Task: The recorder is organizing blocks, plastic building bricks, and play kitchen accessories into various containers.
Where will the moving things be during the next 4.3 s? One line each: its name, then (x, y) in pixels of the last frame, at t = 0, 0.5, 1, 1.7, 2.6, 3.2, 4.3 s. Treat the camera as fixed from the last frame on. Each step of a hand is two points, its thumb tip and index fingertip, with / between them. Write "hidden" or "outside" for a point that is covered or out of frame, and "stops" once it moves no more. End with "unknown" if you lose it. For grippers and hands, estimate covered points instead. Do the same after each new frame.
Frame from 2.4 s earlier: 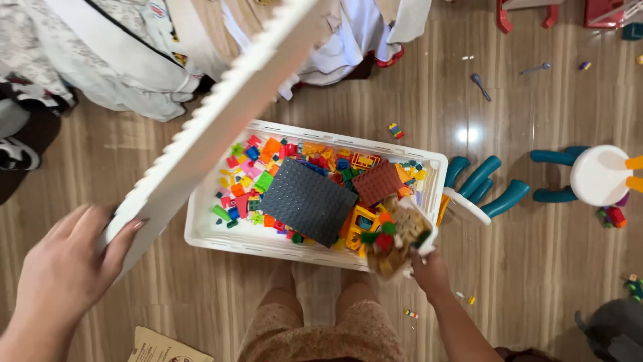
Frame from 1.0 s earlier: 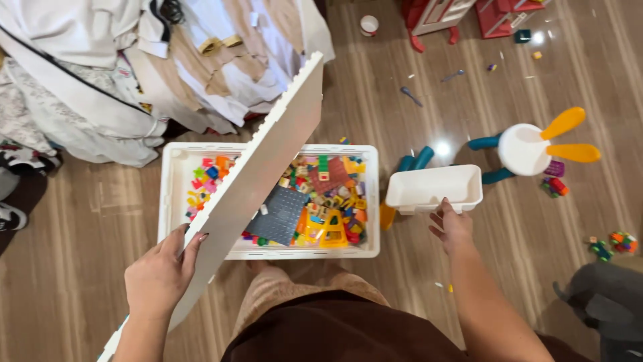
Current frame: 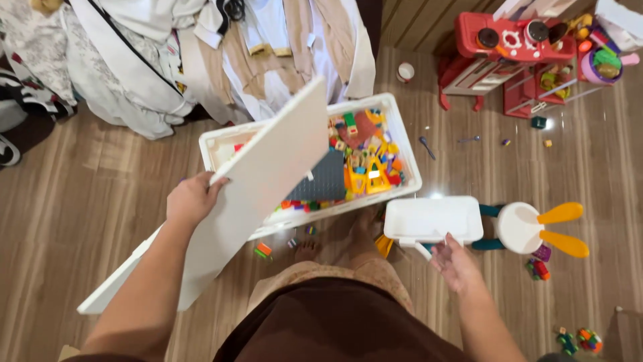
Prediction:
large white studded table lid: (226, 206) (264, 164) (303, 142) (303, 142) hidden hidden hidden
small white plastic bin: (433, 221) (470, 191) (542, 206) (602, 137) (523, 90) (519, 67) (519, 67)
white storage table of building bricks: (311, 166) (323, 167) (310, 149) (310, 149) (310, 149) hidden hidden
left hand: (225, 180)/(216, 179) (251, 151)/(229, 140) (380, 205)/(374, 197) (546, 136)/(536, 134) (527, 62)/(513, 44) (494, 45)/(466, 30) (433, 155)/(432, 155)
right hand: (448, 235)/(440, 239) (478, 212)/(470, 214) (546, 221)/(534, 223) (600, 156)/(582, 163) (542, 102)/(536, 110) (539, 43)/(558, 31) (482, 126)/(478, 120)

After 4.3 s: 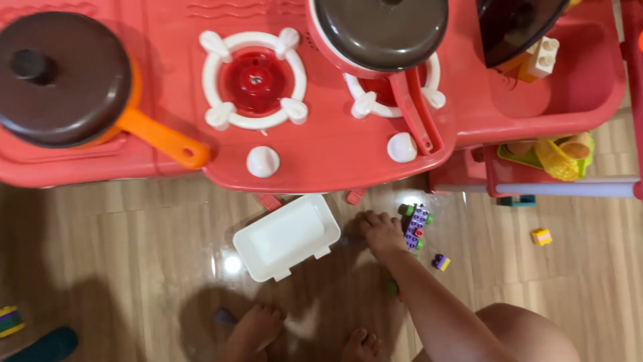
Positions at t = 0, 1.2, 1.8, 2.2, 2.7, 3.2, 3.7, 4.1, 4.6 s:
blue toy spoon: (227, 318) hidden (5, 46) (37, 67) outside outside outside outside outside
slim blue toy utensil: (350, 239) hidden outside outside outside outside outside (208, 16) outside

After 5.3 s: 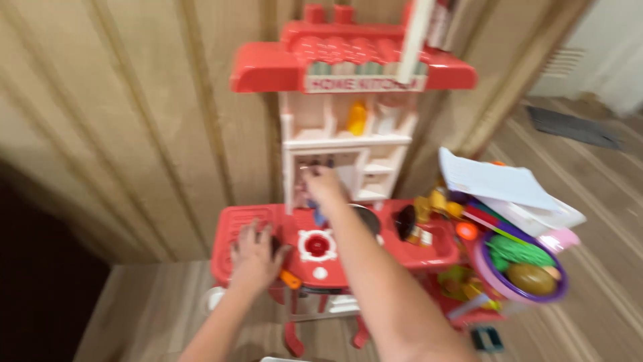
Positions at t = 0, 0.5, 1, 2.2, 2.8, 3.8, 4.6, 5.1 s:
slim blue toy utensil: (314, 201) (306, 183) (306, 183) hidden hidden hidden hidden hidden
printed white paper sheet: (494, 182) (504, 179) (516, 161) hidden hidden hidden hidden hidden
left hand: (289, 248)/(268, 225) (322, 243)/(309, 212) (445, 244)/(438, 231) unknown
right hand: (303, 170)/(303, 174) (481, 201)/(498, 167) (550, 203)/(546, 178) unknown

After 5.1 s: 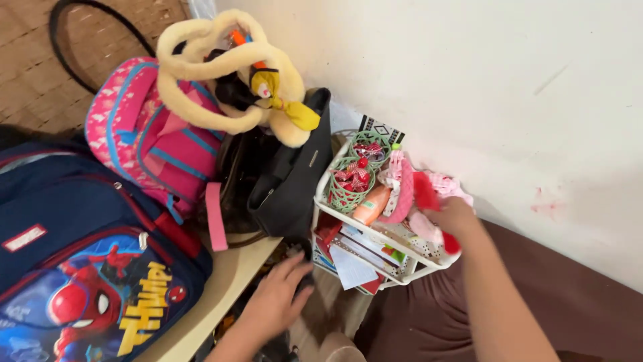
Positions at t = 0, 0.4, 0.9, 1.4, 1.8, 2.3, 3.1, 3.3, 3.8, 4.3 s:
red comb: (432, 206) (445, 108) (368, 146) (362, 140) (385, 107) (377, 115) stops
solid pink headband: (402, 193) (402, 193) (402, 193) (402, 193) (402, 193) (402, 193) (398, 174) (392, 163) (390, 139) (384, 146)
pink patterned fabric headband: (442, 187) (442, 187) (442, 187) (442, 187) (442, 187) (442, 187) (426, 161) (475, 115) (463, 130) (403, 174)
fluffy pale pink headband: (427, 227) (427, 227) (427, 227) (427, 227) (427, 227) (427, 227) (427, 227) (427, 227) (427, 227) (430, 211)
left hand: (310, 292)/(309, 265) (378, 168)/(372, 144) (394, 181)/(383, 158) (388, 168)/(375, 161) (366, 147)/(363, 137) (382, 158)/(359, 159) (409, 198)/(401, 192) (403, 164)/(403, 168) (399, 143)/(397, 150) (394, 154)/(392, 159)
right hand: (428, 213)/(440, 210) (427, 126)/(428, 121) (410, 144)/(414, 131) (407, 164)/(403, 137) (384, 104)/(378, 97) (381, 109)/(376, 103) (443, 179)/(448, 169) (500, 132)/(500, 127) (470, 137)/(468, 114) (405, 189)/(423, 169)

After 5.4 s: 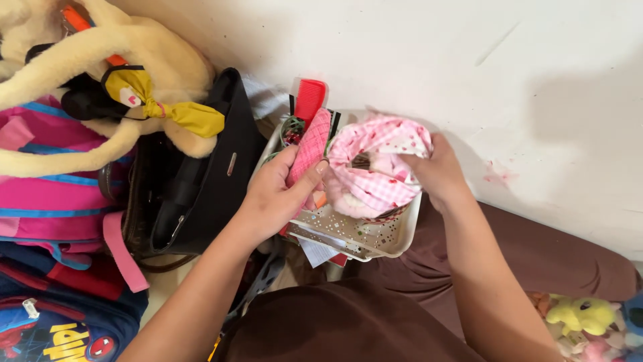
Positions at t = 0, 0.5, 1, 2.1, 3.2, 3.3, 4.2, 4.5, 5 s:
solid pink headband: (310, 149) (386, 170) (372, 186) (360, 181) hidden hidden (372, 163) stops
pink patterned fabric headband: (377, 163) (371, 180) stops
fluffy pale pink headband: (364, 196) (355, 209) (346, 221) stops
orange plastic bottle: (318, 198) (318, 198) (318, 198) (315, 187) (334, 207) (334, 205) (388, 146) (339, 190) (334, 204)
left hand: (323, 169)/(320, 169) (373, 217)/(379, 202) (327, 203)/(327, 175) (320, 222)/(305, 189) (329, 221)/(337, 207) (328, 221)/(338, 207) (271, 170)/(292, 159) (261, 183)/(298, 180) (264, 183)/(306, 185)
right hand: (398, 157)/(411, 140) (436, 167)/(442, 152) (366, 227)/(365, 211) (353, 189)/(351, 146) (372, 140)/(348, 137) (373, 141)/(350, 141) (416, 113)/(410, 101) (373, 145)/(374, 130) (363, 152)/(361, 134)

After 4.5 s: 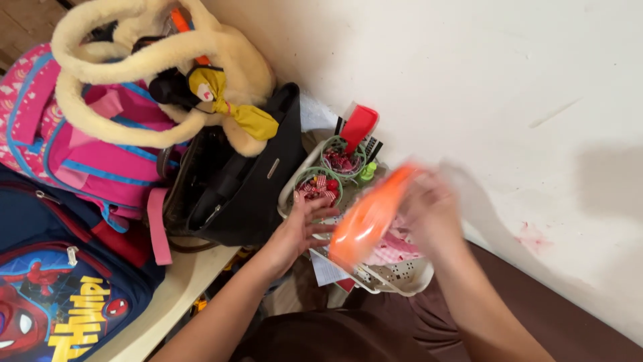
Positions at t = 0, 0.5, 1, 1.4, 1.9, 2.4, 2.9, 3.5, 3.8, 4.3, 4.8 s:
orange plastic bottle: (370, 219) (362, 231) (357, 185) (360, 184) (358, 176) stops
left hand: (297, 195)/(330, 199) (299, 195)/(336, 205) (322, 224)/(318, 214) (329, 245)/(330, 234) (339, 237)/(339, 232) (326, 238)/(329, 230) (308, 203)/(310, 191) (306, 224)/(293, 188) (300, 215)/(294, 203) (299, 215)/(293, 201) (291, 223)/(285, 188)
right hand: (411, 183)/(415, 170) (399, 188)/(401, 170) (366, 181)/(356, 164) (378, 188)/(362, 173) (362, 209)/(366, 201) (350, 212)/(350, 213) (346, 216)/(345, 218) (354, 212)/(353, 209) (356, 219)/(359, 216) (347, 210)/(349, 209) (322, 194)/(315, 185)

